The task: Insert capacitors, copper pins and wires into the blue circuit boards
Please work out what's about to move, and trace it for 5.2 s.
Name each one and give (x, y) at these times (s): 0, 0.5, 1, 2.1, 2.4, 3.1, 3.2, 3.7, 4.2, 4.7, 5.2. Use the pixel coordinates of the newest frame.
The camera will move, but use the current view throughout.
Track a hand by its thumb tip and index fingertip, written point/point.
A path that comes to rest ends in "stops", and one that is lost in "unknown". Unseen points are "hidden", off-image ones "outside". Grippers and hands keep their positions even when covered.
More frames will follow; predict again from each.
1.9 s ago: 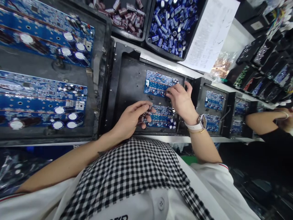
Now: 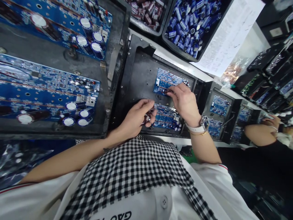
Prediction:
handful of brown capacitors: (148, 116) (148, 113) (147, 116) (152, 150) (153, 148) (150, 148) (148, 148) (145, 147) (141, 150) hidden hidden
brown capacitor: hidden (153, 104) (158, 88) (159, 91) (159, 91) (159, 91) (159, 91) (159, 91) (159, 91) (159, 91) hidden
left hand: (155, 103)/(156, 105) (150, 97)/(154, 108) (151, 103)/(156, 102) (161, 148)/(169, 147) (160, 139)/(168, 145) (157, 136)/(158, 145) (157, 136)/(158, 145) (151, 139)/(154, 147) (146, 144)/(154, 141) (139, 155)/(141, 149) (136, 141)/(136, 138)
right hand: (169, 93)/(167, 90) (162, 102)/(159, 92) (161, 90)/(158, 88) (172, 131)/(168, 128) (170, 130)/(167, 127) (164, 139)/(160, 132) (161, 139)/(157, 133) (160, 129)/(157, 126) (153, 136)/(150, 133) (151, 128)/(149, 126) (160, 133)/(159, 124)

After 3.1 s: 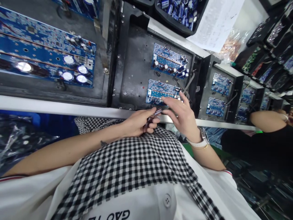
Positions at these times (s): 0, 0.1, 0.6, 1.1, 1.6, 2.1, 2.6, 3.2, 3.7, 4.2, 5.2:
black tray with two blue circuit boards: (157, 71) (157, 71) (157, 71) (157, 71) (157, 71) (157, 71) (166, 91) (143, 31) hidden outside outside
black tray with two blue circuit boards: (217, 94) (217, 94) (217, 94) (217, 94) (217, 94) (217, 94) (217, 94) (217, 94) (217, 94) (217, 98) (161, 80)
handful of brown capacitors: (151, 120) (150, 120) (147, 120) (143, 124) hidden hidden hidden hidden hidden hidden hidden
left hand: (158, 108)/(159, 116) (158, 109)/(160, 116) (152, 113)/(155, 119) (147, 117)/(155, 115) (140, 123)/(143, 120) (136, 112)/(136, 111) (135, 115)/(137, 113) unknown
right hand: (165, 110)/(160, 103) (162, 110)/(158, 105) (161, 103)/(157, 102) (154, 107)/(150, 106) (150, 101)/(149, 101) (160, 102)/(158, 93) unknown

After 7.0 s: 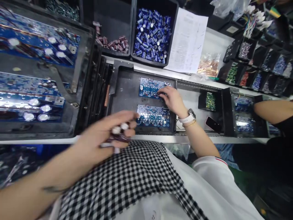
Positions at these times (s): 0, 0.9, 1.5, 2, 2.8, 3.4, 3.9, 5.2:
handful of brown capacitors: hidden (133, 108) (133, 107) (133, 108) (135, 111) (132, 111) (134, 112) (136, 146)
brown capacitor: hidden hidden hidden (138, 97) (151, 94) hidden hidden (149, 94)
brown capacitor: hidden hidden hidden hidden hidden (136, 101) (140, 92) (141, 93)
right hand: (160, 94)/(156, 93) (159, 93)/(155, 94) (159, 94)/(155, 93) (159, 95)/(155, 94) (152, 93)/(149, 93) (140, 98)/(135, 92) (140, 92)/(139, 92) (158, 126)/(155, 123)

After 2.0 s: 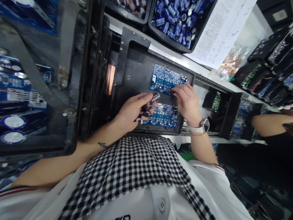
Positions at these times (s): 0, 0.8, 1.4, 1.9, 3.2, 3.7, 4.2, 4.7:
handful of brown capacitors: (146, 109) (147, 111) (145, 113) (146, 112) (144, 149) (144, 149) (144, 148) (144, 153)
brown capacitor: (155, 97) (166, 91) hidden hidden (164, 89) stops
brown capacitor: hidden hidden (151, 100) (154, 87) stops
left hand: (154, 95)/(155, 99) (150, 99)/(155, 102) (149, 92)/(152, 109) (147, 96)/(153, 101) (157, 137)/(162, 140) (155, 139)/(161, 137) (155, 138)/(161, 137) (157, 141)/(161, 135)
right hand: (176, 94)/(170, 91) (167, 90)/(163, 89) (158, 98)/(152, 89) (156, 87)/(153, 86) (167, 129)/(164, 124) (167, 130)/(164, 125) (168, 129)/(164, 124) (160, 141)/(157, 132)

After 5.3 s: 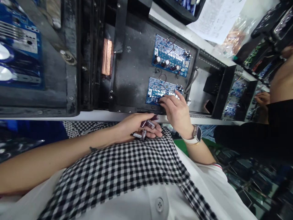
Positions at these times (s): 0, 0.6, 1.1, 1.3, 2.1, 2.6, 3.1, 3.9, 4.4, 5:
black tray with two blue circuit boards: (155, 65) (155, 65) (155, 65) (155, 65) (155, 65) (155, 65) (155, 65) (155, 65) (155, 65) (106, 66)
handful of brown capacitors: (145, 129) (143, 128) (137, 128) (140, 132) hidden hidden hidden hidden hidden hidden
left hand: (155, 116)/(160, 125) (151, 113)/(157, 120) (148, 116)/(152, 124) (155, 123)/(154, 131) (145, 91)/(143, 90) (146, 92)/(143, 92) (146, 93)/(142, 94) (133, 95)/(132, 98) (128, 109)/(131, 100) (66, 86)/(73, 90)
right hand: (163, 105)/(158, 101) (156, 105)/(152, 102) (152, 102)/(149, 98) (152, 102)/(149, 98) (177, 92)/(174, 90) (182, 90)/(180, 88) (182, 89)/(179, 87) (188, 84)/(195, 75) unknown

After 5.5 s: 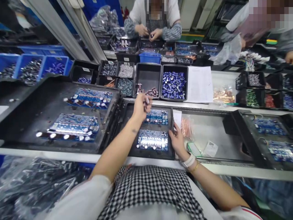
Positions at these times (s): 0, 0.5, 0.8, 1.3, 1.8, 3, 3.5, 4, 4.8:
black tray with two blue circuit boards: (149, 130) (154, 126) stops
left hand: (145, 94)/(152, 100) (167, 87)/(166, 82) (180, 95)/(179, 86) (178, 91)/(180, 89) (182, 79)/(179, 79) (168, 125)/(171, 124) (166, 123)/(169, 121) (167, 127)/(171, 128) (162, 126)/(164, 120)
right hand: (169, 131)/(173, 122) (171, 138)/(174, 127) (175, 141)/(176, 128) (180, 98)/(179, 94) (182, 95)/(180, 92) (171, 117)/(168, 117) (168, 123)/(164, 119) (170, 121)/(170, 122) (171, 125)/(168, 123)

